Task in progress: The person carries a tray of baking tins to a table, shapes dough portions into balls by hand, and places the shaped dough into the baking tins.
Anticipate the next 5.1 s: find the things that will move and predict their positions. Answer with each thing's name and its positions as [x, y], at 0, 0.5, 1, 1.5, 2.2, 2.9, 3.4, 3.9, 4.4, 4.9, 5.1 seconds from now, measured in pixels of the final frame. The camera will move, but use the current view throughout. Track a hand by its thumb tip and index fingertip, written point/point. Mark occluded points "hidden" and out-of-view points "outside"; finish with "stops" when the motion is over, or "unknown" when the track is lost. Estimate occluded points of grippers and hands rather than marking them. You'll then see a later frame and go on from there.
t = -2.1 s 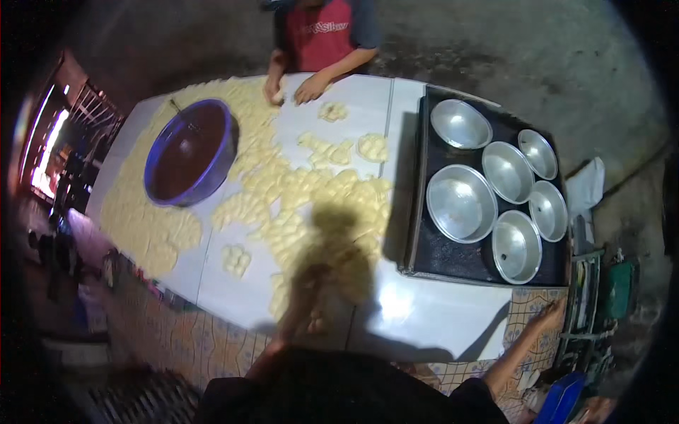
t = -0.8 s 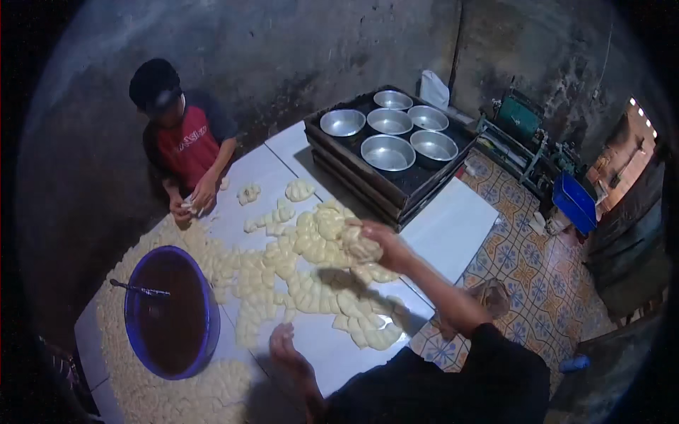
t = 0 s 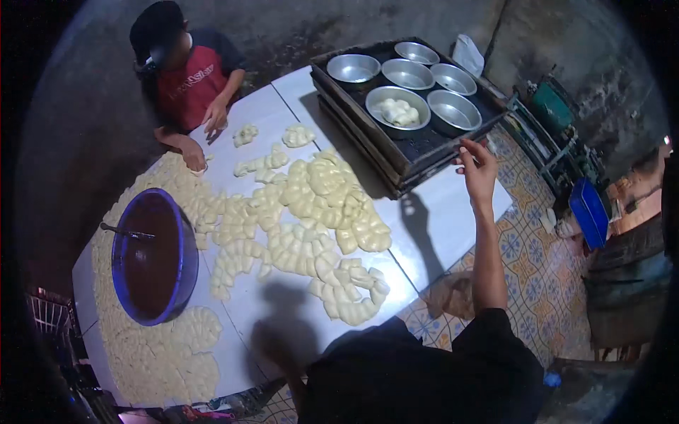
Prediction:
slab of cut dough portions: [196, 376] [196, 376] [196, 376] [196, 376] [196, 376] [196, 376] [213, 385] [212, 374] [249, 350] stops
small dough portion: hidden [356, 271] [334, 261] [314, 292] [299, 296] [299, 296] [299, 296] [299, 296] [299, 296] [275, 318] [272, 319]
left hand: [263, 305]/[261, 306] [291, 321]/[285, 313] [325, 296]/[303, 273] [289, 300]/[298, 281] [190, 354]/[185, 352] [188, 358]/[177, 357] [220, 378]/[216, 381] [206, 381]/[204, 376] [290, 346]/[271, 327] [261, 325]/[265, 311] [244, 334]/[250, 324]
right hand: [462, 148]/[460, 140] [374, 265]/[371, 257] [335, 262]/[333, 256] [307, 305]/[302, 288] [238, 323]/[234, 311] [214, 319]/[208, 300] [214, 374]/[219, 363] [221, 358]/[217, 346] [298, 323]/[294, 315] [285, 338]/[276, 332] [286, 314]/[280, 307]

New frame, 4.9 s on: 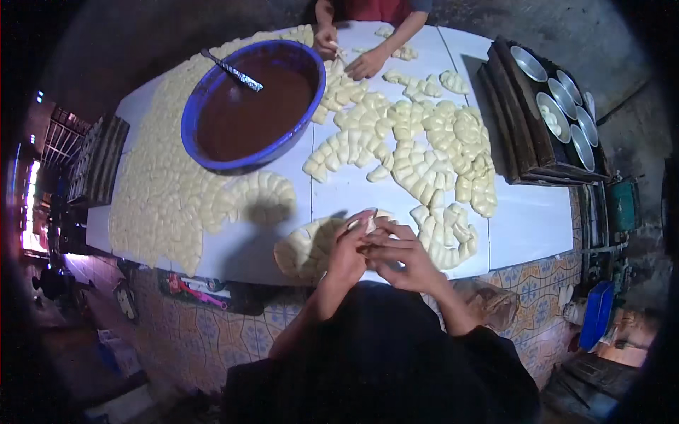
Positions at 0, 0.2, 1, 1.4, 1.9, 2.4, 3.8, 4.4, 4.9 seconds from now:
small dough portion: [371, 224] [368, 223] [354, 218] [353, 214] [286, 125] [355, 207] [380, 209] stops
small dough portion: hidden hidden hidden hidden hidden hidden [350, 234] [388, 226] [382, 191]
left hand: [360, 222]/[367, 211] [330, 223]/[340, 217] [351, 228]/[343, 209] [322, 206]/[338, 199] [299, 102]/[294, 118] [330, 191]/[349, 194] [357, 247]/[341, 220] [382, 232]/[378, 217] [318, 184]/[369, 176]
right hand: [390, 248]/[386, 237] [383, 225]/[381, 216] [354, 218]/[349, 203] [333, 218]/[329, 190] [370, 182]/[363, 166] [367, 205]/[360, 203] [364, 237]/[351, 223] [387, 227]/[386, 213] [388, 221]/[362, 191]

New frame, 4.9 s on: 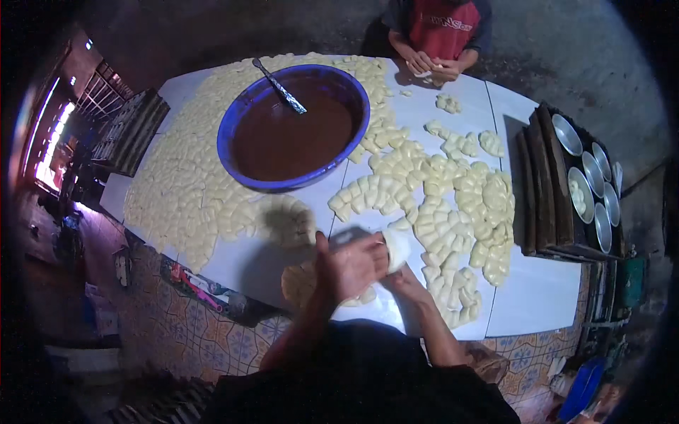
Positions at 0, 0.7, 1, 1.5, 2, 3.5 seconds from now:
small dough portion: [396, 247] [388, 238] [383, 256] [395, 295] [387, 262] hidden
small dough portion: hidden hidden hidden hidden [368, 293] [376, 274]
left hand: [335, 229]/[387, 229] [344, 201]/[373, 212] [387, 268]/[385, 254] [395, 289]/[392, 281] [338, 276]/[334, 265] [373, 275]/[373, 268]
right hand: [395, 278]/[377, 241] [394, 244]/[383, 236] [390, 274]/[390, 256] [400, 288]/[406, 267] [396, 255]/[392, 242] [384, 264]/[381, 255]

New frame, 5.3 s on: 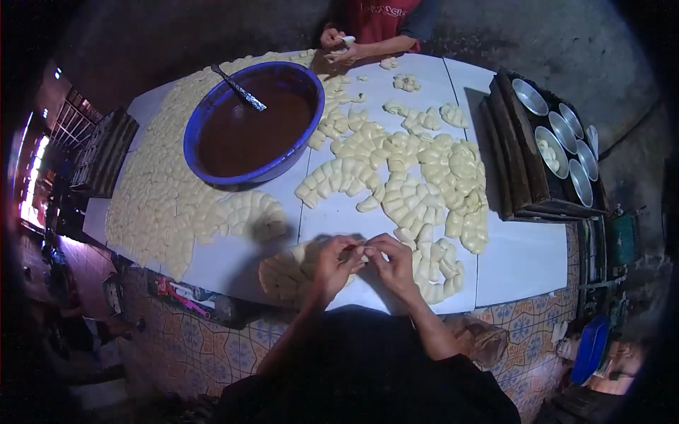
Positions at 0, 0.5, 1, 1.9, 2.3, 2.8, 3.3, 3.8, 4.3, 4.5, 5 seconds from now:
small dough portion: [363, 254] [362, 231] [359, 258] stops
small dough portion: hidden [334, 269] [334, 269] [360, 250] [361, 198] [294, 143] [357, 224] [371, 255] [366, 275] [374, 233] [372, 235]
left hand: [361, 251]/[357, 241] [317, 254]/[315, 240] [323, 277]/[326, 262] [351, 251]/[355, 244] [283, 190]/[341, 182] [293, 122]/[292, 145] [355, 240]/[354, 215] [369, 255]/[371, 251] [363, 271]/[350, 241] [325, 260]/[314, 243] [321, 272]/[314, 247]
right hand: [366, 253]/[362, 240] [359, 245]/[350, 230] [374, 257]/[365, 239] [375, 238]/[359, 228] [364, 229]/[348, 200] [368, 222]/[359, 207] [363, 238]/[361, 222] [375, 262]/[375, 248] [367, 264]/[362, 248] [376, 237]/[377, 226] [332, 280]/[331, 262]

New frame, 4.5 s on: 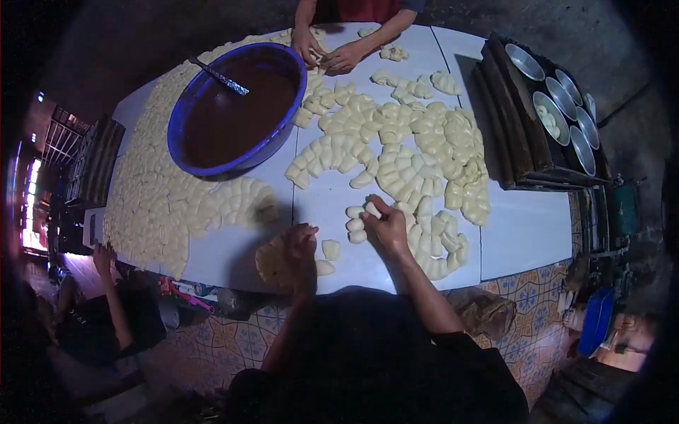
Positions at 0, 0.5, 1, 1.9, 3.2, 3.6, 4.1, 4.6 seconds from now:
small dough portion: [330, 250] [331, 251] [351, 234] [279, 125] [367, 250] [368, 229] [368, 229] hidden
small dough portion: hidden hidden hidden hidden hidden [304, 237] [325, 243] [362, 224]
left hand: [323, 241]/[310, 224] [320, 253]/[311, 228] [342, 235]/[344, 228] [300, 130]/[285, 128] [364, 255]/[338, 210] [293, 245]/[282, 230] [318, 253]/[301, 227] [357, 229]/[357, 221]
right hand: [374, 214]/[375, 202] [332, 261]/[329, 243] [348, 228]/[344, 212] [353, 217]/[359, 187] [373, 251]/[371, 234] [382, 239]/[380, 225] [330, 244]/[330, 237] [363, 217]/[361, 205]

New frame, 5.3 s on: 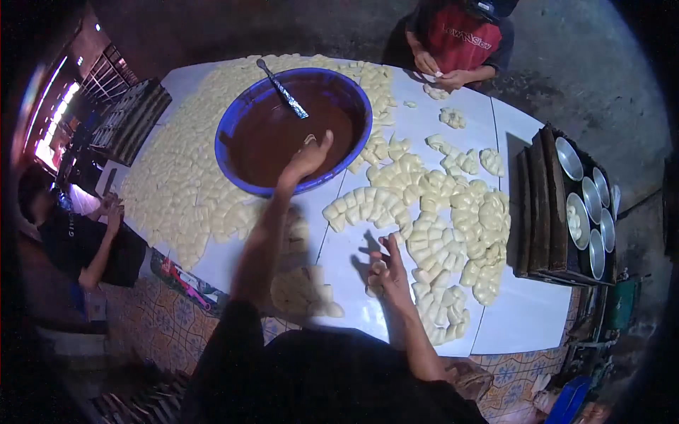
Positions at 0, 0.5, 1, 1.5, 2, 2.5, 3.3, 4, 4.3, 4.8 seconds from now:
small dough portion: [388, 266] [388, 266] [388, 266] [388, 266] [374, 274] [427, 247] [597, 264] hidden hidden hidden
small dough portion: hidden hidden hidden hidden hidden [420, 250] [595, 267] hidden hidden hidden
small dough portion: hidden hidden hidden hidden hidden [421, 256] [593, 272] hidden hidden hidden
small dough portion: [401, 271] [401, 271] [401, 271] [401, 271] [384, 279] [434, 258] [599, 273] hidden hidden hidden
small dough portion: hidden hidden hidden hidden hidden [429, 264] [597, 278] hidden hidden hidden
small dough portion: [310, 143] [381, 248] [395, 284] [366, 300] [381, 286] [424, 262] [593, 279] hidden hidden hidden
small dough portion: hidden hidden hidden hidden hidden hidden hidden [330, 276] [410, 252] [382, 273]
left hand: [336, 131]/[328, 135] [372, 223]/[384, 229] [390, 287]/[392, 280] [366, 291]/[365, 278] [363, 272]/[361, 264] [386, 251]/[396, 242] [379, 256]/[381, 252] [337, 290]/[319, 264] [349, 287]/[340, 256] [380, 281]/[384, 272]
right hand: [392, 269]/[399, 236] [396, 250]/[390, 245] [399, 286]/[401, 277] [371, 297]/[369, 268] [388, 289]/[386, 257] [428, 258]/[430, 243] [614, 269]/[619, 268] [331, 278]/[327, 268] [406, 265]/[409, 249] [389, 278]/[378, 257]

